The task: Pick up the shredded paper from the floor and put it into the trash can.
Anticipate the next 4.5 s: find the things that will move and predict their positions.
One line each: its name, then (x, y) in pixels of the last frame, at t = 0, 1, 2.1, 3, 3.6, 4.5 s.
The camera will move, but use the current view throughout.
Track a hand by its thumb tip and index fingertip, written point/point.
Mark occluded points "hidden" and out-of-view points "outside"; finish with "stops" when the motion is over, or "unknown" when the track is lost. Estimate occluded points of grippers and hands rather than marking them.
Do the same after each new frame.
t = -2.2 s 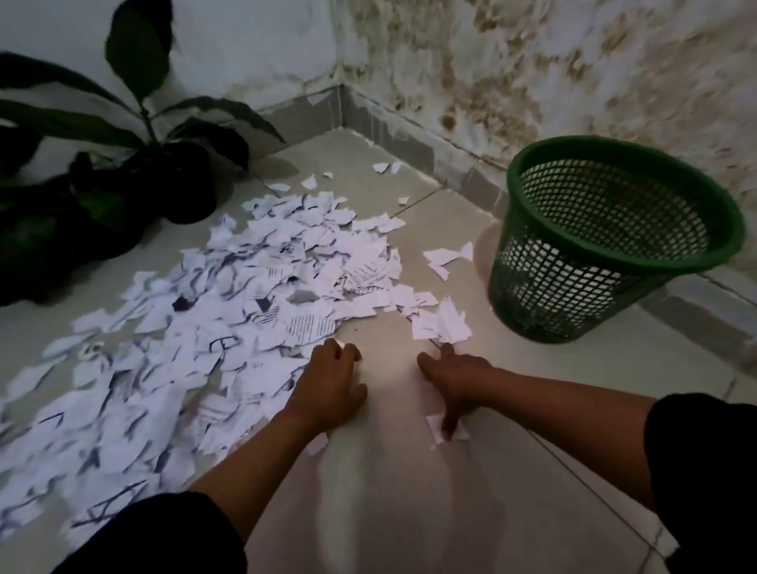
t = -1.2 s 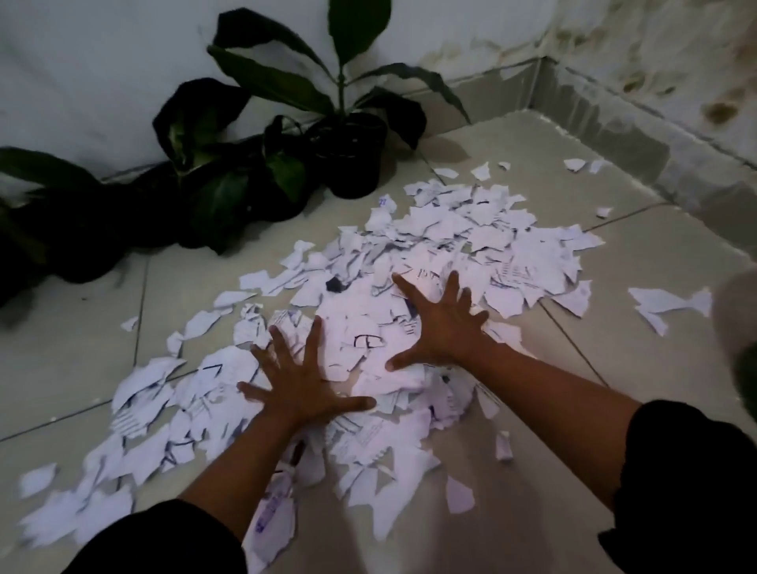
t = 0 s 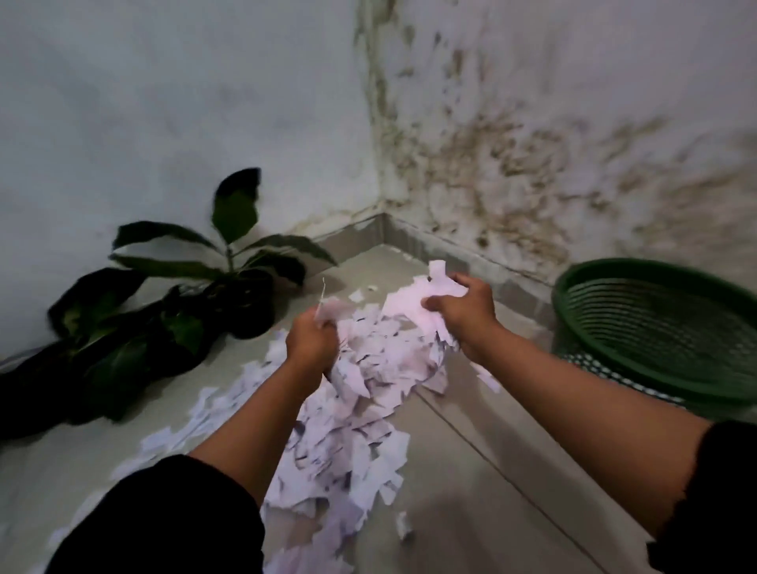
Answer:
pile of torn white paper: (337, 426) (337, 426) (337, 426) (248, 470) (201, 489) (225, 455)
handful of paper scraps: (396, 308) (628, 321) (624, 361) hidden hidden hidden
left hand: (329, 321)/(342, 315) (600, 275)/(592, 264) (495, 296)/(487, 287) outside outside outside/(38, 550)
right hand: (420, 306)/(436, 281) (698, 256)/(692, 298) (556, 291)/(568, 302) outside outside outside/(133, 483)

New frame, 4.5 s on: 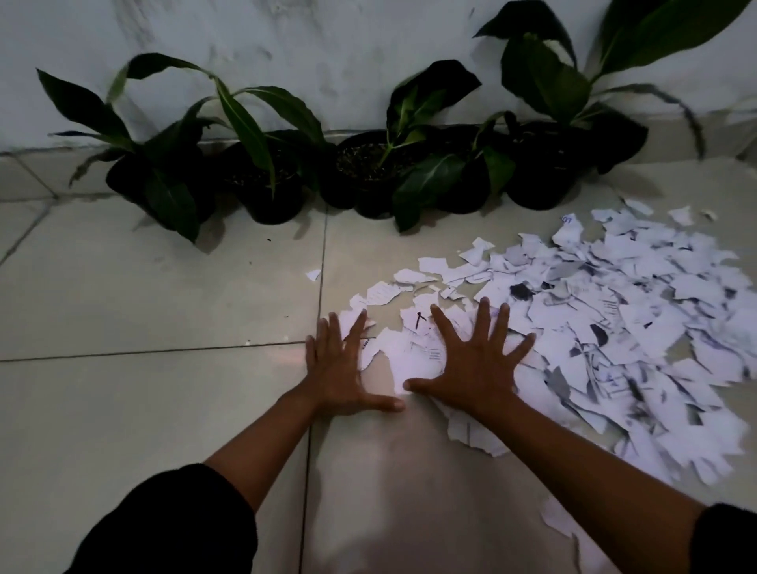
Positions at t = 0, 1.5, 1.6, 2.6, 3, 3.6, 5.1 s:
pile of torn white paper: (585, 331) (693, 420) (693, 420) (693, 420) (693, 420) (696, 357) (614, 322)
handful of paper scraps: hidden (725, 306) outside outside outside outside hidden
left hand: (404, 404)/(360, 307) (703, 283)/(695, 293) outside unknown
right hand: (403, 377)/(441, 297) outside outside outside outside (702, 527)/(670, 436) (426, 367)/(426, 340)

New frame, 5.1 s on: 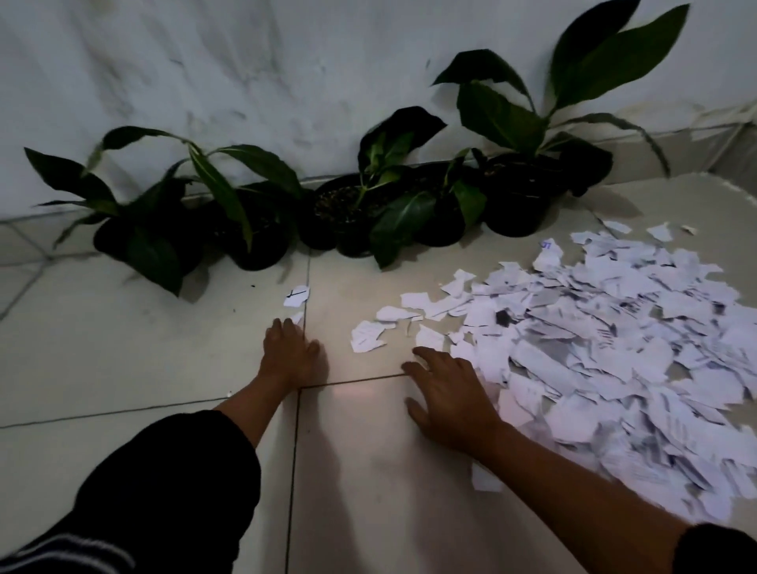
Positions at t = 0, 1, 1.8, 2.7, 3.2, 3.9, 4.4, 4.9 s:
pile of torn white paper: (597, 349) (612, 342) (600, 355) (653, 315) stops
handful of paper scraps: hidden hidden hidden (641, 300) outside hidden outside outside
left hand: (313, 340)/(284, 321) (457, 324)/(429, 289) (553, 392)/(535, 352) (615, 264)/(625, 270) outside outside outside unknown
right hand: (411, 408)/(411, 378) (472, 331)/(498, 289) (567, 386)/(571, 343) outside unknown

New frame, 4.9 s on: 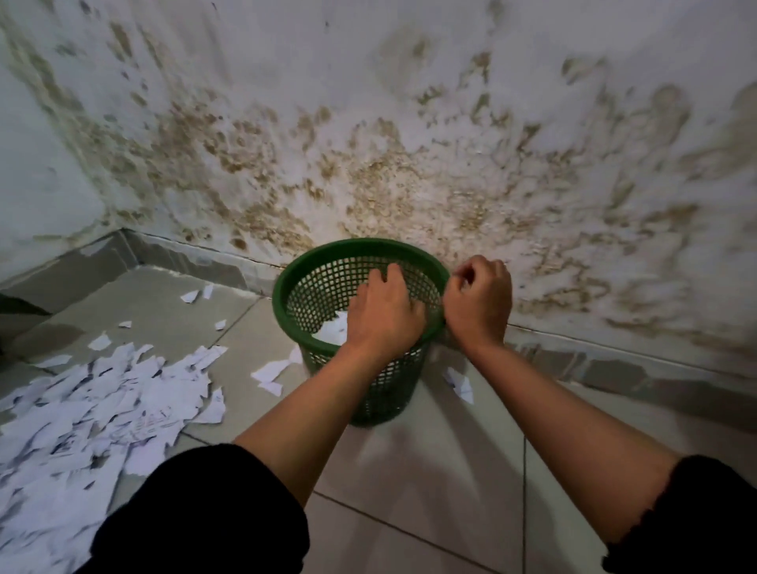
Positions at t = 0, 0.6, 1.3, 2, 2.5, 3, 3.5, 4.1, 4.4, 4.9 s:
pile of torn white paper: (89, 432) (89, 432) (89, 432) (89, 432) (64, 480) (74, 464) (32, 456) stops
handful of paper scraps: hidden hidden hidden hidden hidden outside outside outside (198, 289) (305, 285)
left hand: (417, 296)/(396, 271) (430, 299)/(407, 319) (316, 290)/(313, 281) outside outside outside outside outside (182, 296)/(191, 279) (307, 270)/(297, 258)
right hand: (462, 277)/(456, 274) (456, 396)/(451, 394) (351, 330)/(343, 319) (110, 494)/(108, 418) outside outside outside (44, 407)/(44, 387) (298, 232)/(303, 227) (338, 252)/(358, 254)

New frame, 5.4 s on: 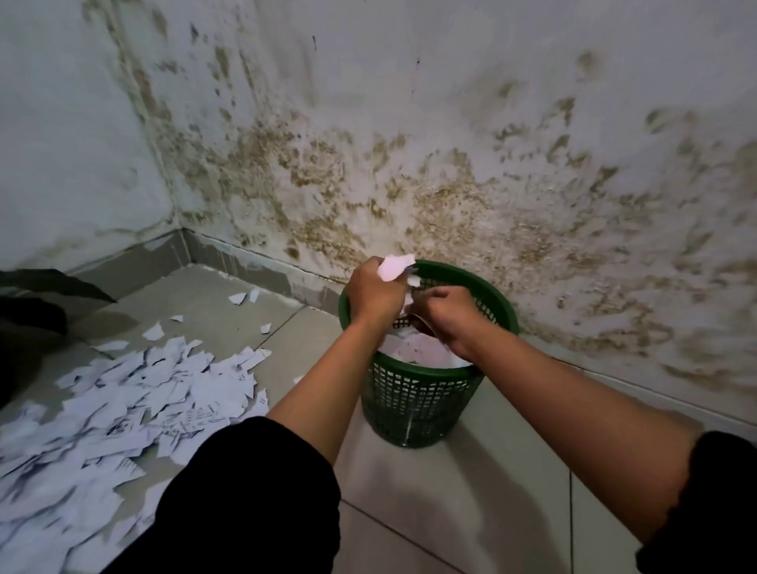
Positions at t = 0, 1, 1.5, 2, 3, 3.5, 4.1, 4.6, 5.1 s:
pile of torn white paper: (118, 426) (118, 426) (103, 455) (98, 453) (52, 466) stops
handful of paper scraps: (400, 284) (429, 328) (442, 349) hidden hidden hidden hidden hidden hidden
handful of paper scraps: hidden hidden hidden hidden (25, 464) (225, 284) (418, 294) (420, 346) (420, 346)
left hand: (401, 267)/(394, 266) (274, 326)/(264, 318) (192, 445)/(161, 417) (145, 491)/(97, 447) outside (228, 306)/(231, 286) (410, 303)/(406, 290) (398, 288)/(382, 266) (332, 288)/(334, 286)
right hand: (403, 309)/(404, 305) (312, 279)/(319, 278) (291, 392)/(313, 362) (127, 475)/(145, 398) (143, 438)/(127, 427) (387, 258)/(397, 248) (415, 276)/(410, 284) (415, 278)/(416, 283) (334, 250)/(331, 253)

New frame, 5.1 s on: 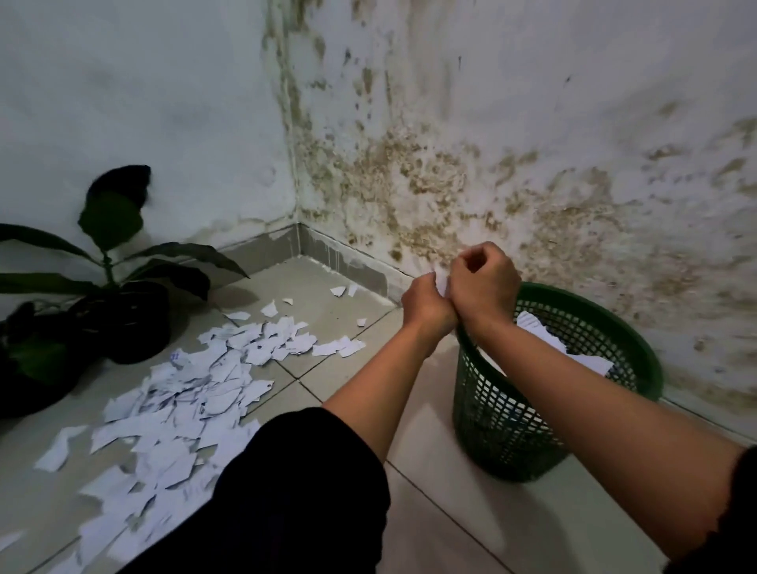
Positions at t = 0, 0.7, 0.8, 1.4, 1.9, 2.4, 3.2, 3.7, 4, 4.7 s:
pile of torn white paper: (183, 420) (183, 420) (183, 420) (176, 443) (179, 441) (178, 426) (163, 415) (186, 390) (205, 386) (205, 386)
handful of paper scraps: hidden hidden hidden hidden hidden hidden (154, 481) (173, 457) (200, 431) (489, 272)
left hand: (451, 292)/(450, 290) (355, 367)/(348, 335) (304, 434)/(294, 390) outside outside/(196, 496) outside/(180, 505) (150, 518)/(115, 430) (172, 467)/(180, 449) (149, 435)/(156, 428) (468, 253)/(475, 265)
right hand: (460, 255)/(458, 259) (391, 300)/(400, 290) (327, 349)/(335, 319) outside/(214, 496) outside/(287, 520) (271, 572)/(249, 487) (171, 481)/(160, 402) (174, 451)/(182, 434) (244, 428)/(245, 427) (533, 285)/(529, 287)

